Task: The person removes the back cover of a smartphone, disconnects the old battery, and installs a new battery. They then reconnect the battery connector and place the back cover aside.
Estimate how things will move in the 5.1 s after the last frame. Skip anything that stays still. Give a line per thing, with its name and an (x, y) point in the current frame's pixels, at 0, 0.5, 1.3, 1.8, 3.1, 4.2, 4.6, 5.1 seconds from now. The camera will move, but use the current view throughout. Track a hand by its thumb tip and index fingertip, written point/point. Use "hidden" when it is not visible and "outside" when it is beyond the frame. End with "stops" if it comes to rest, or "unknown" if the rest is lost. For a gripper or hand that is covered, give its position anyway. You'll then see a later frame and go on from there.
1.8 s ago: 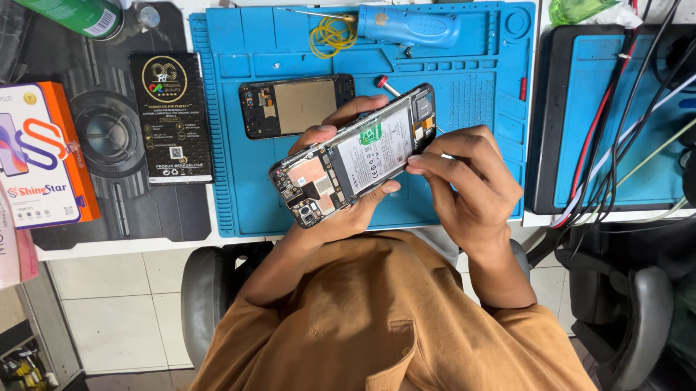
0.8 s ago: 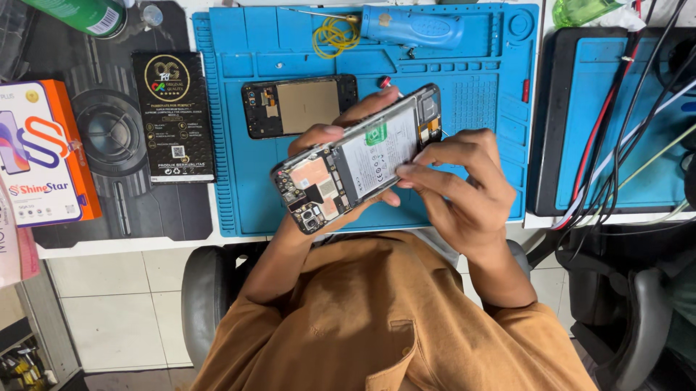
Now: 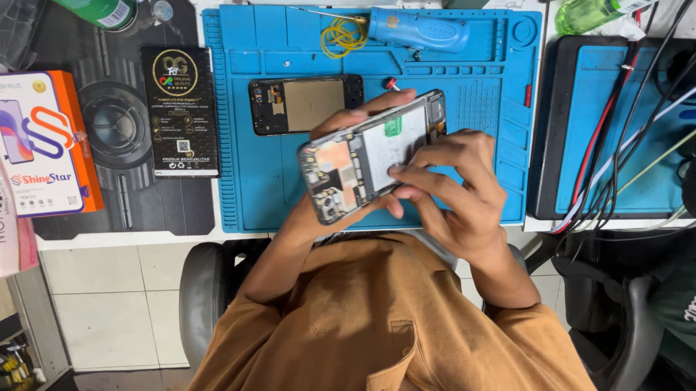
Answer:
opened smartphone body with battery: (372, 156) (367, 154) (376, 146) (377, 161) (342, 191) stops
black and gold packaging sleeve: (181, 112) (181, 112) (181, 112) (181, 112) (255, 134) (303, 172) (291, 159) (271, 131)
left hand: (403, 212)/(363, 116) (402, 202)/(353, 117) (369, 189)/(333, 105) (336, 182)/(294, 129) (279, 170)/(197, 105) (313, 204)/(271, 201) (309, 179)/(281, 169) (303, 173)/(245, 111)
right hand: (398, 183)/(399, 173) (392, 175)/(396, 180) (408, 176)/(397, 171) (402, 195)/(388, 188) (296, 192)/(260, 128) (316, 218)/(314, 187) (323, 175)/(317, 161) (376, 115)/(387, 123)

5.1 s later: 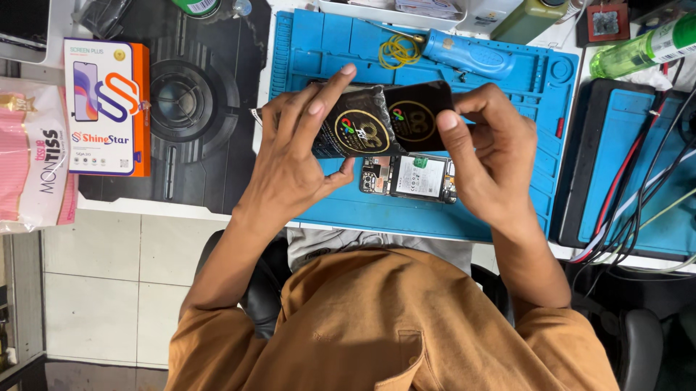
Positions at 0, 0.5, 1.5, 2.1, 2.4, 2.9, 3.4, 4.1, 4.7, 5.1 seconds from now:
black and gold packaging sleeve: (332, 122) (319, 122) (198, 115) stops
replacement screen with black printed film and flex cable: (413, 115) (444, 94) (441, 125) (454, 157) (535, 145) (542, 143) (522, 143) (473, 144) (447, 145) (456, 152)
left hand: (356, 163)/(336, 91) (343, 157)/(301, 88) (423, 177)/(407, 70) (408, 209)/(413, 113) (384, 185)/(383, 176) (386, 179)/(385, 173) (368, 184)/(385, 171) (393, 207)/(391, 183) (405, 220)/(396, 179) (389, 210)/(381, 181)
right hand: (447, 114)/(453, 123) (520, 85)/(512, 110) (500, 119)/(477, 117) (447, 198)/(462, 120) (509, 190)/(545, 113) (519, 194)/(552, 117) (509, 192)/(539, 118) (457, 180)/(483, 115) (432, 182)/(453, 120) (440, 185)/(463, 127)

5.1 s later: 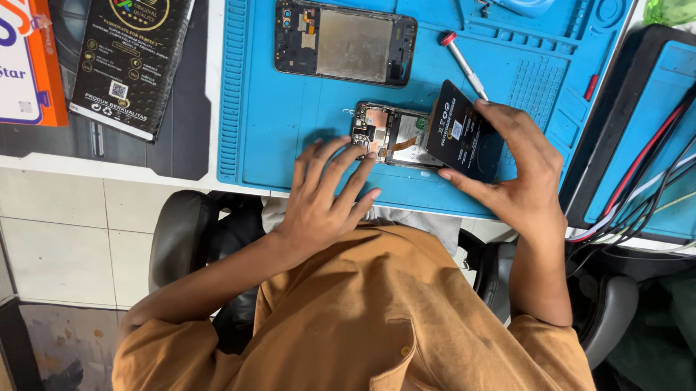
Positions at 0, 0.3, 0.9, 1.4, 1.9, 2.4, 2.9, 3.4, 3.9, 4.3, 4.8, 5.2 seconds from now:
replacement screen with black printed film and flex cable: (465, 134) (465, 137) (469, 136) (462, 134) (475, 141) (475, 143) (475, 147) (486, 167) (497, 170) (500, 167) (501, 168) (501, 158)
left hand: (377, 193)/(370, 158) (384, 192)/(376, 154) (377, 189)/(376, 161) (383, 194)/(388, 158) (385, 199)/(389, 162) (385, 197)/(388, 168) (372, 192)/(385, 171) (376, 190)/(382, 167) (363, 186)/(369, 177) (368, 179)/(375, 171) (366, 179)/(373, 169) (370, 174)/(373, 170)
right hand: (440, 172)/(481, 103) (440, 175)/(480, 106) (443, 174)/(487, 105) (437, 172)/(480, 103) (448, 174)/(494, 110) (449, 176)/(493, 113) (451, 180)/(497, 116) (465, 201)/(511, 137) (476, 201)/(524, 143) (478, 201)/(524, 140) (479, 201)/(526, 140) (484, 198)/(523, 129)

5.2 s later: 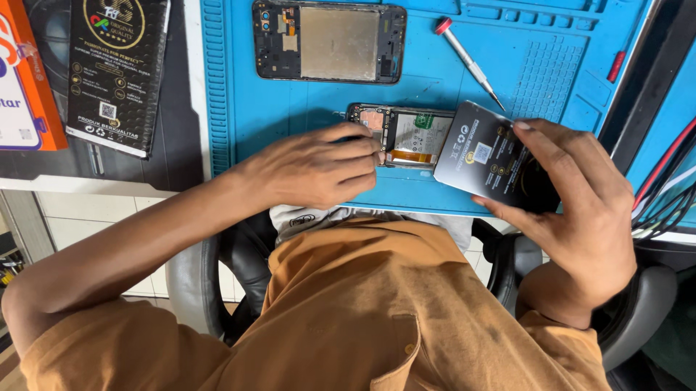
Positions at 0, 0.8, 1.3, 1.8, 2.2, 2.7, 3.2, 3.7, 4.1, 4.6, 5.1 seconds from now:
replacement screen with black printed film and flex cable: (498, 159) (494, 154) (492, 156) (488, 160) (491, 160) (489, 159) (482, 151) (503, 147) (505, 143) stops
left hand: (362, 175)/(364, 171) (361, 170)/(375, 163) (359, 172)/(376, 157) (365, 170)/(358, 165) (371, 164)/(367, 155) (376, 173)/(375, 157) (375, 179)/(368, 160) (366, 173)/(375, 149) (383, 176)/(393, 137) (370, 173)/(396, 158) (373, 175)/(395, 120)
right hand: (481, 201)/(522, 126) (476, 194)/(518, 123) (475, 200)/(512, 129) (475, 200)/(511, 130) (476, 200)/(515, 130) (475, 199)/(515, 129) (469, 192)/(502, 121) (484, 183)/(516, 118) (486, 178)/(521, 109) (489, 178)/(519, 114) (496, 177)/(524, 112)

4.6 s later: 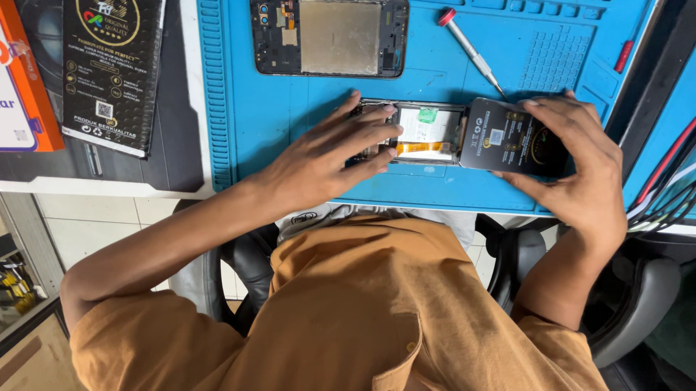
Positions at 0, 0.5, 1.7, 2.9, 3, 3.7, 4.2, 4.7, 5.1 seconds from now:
opened smartphone body with battery: (413, 131) (418, 134) (407, 136) (405, 128) (405, 128) (404, 129) (400, 132) (384, 130) (373, 130)
replacement screen with black printed film and flex cable: (514, 138) (519, 139) (521, 138) (503, 141) (501, 141) (491, 138) (471, 135) (450, 132) (436, 131)
left hand: (376, 169)/(402, 154) (379, 171)/(400, 115) (370, 182)/(368, 144) (370, 169)/(368, 154) (368, 170)/(369, 158) (377, 153)/(368, 115) (371, 167)/(373, 117) (370, 167)/(366, 116) (373, 166)/(362, 120)
right hand: (498, 172)/(528, 106) (504, 171)/(534, 104) (501, 169)/(540, 104) (486, 175)/(520, 109) (485, 175)/(520, 109) (476, 175)/(506, 104) (458, 174)/(478, 98) (440, 177)/(452, 102) (435, 170)/(437, 100)

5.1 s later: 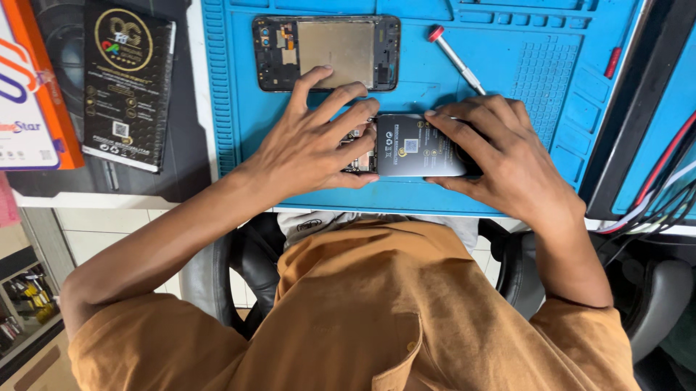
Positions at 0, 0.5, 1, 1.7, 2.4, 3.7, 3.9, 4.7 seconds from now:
opened smartphone body with battery: (372, 146) (372, 143) (371, 145) (397, 173) (387, 205) (368, 200) (359, 199) (396, 225)
replacement screen with black printed film and flex cable: (431, 146) (433, 145) (430, 150) (459, 182) (448, 201) (395, 70) (363, 70) (440, 84)
left hand: (374, 180)/(361, 138) (375, 176)/(364, 134) (373, 178)/(359, 137) (398, 171)/(400, 155) (379, 146)/(416, 144) (324, 111)/(425, 102) (302, 118)/(406, 94) (365, 108)/(467, 139)
right hand: (432, 182)/(430, 117) (434, 178)/(431, 108) (433, 188)/(420, 105) (450, 204)/(475, 156) (476, 241)/(433, 166) (386, 309)/(376, 279) (388, 297)/(371, 268) (469, 209)/(450, 193)

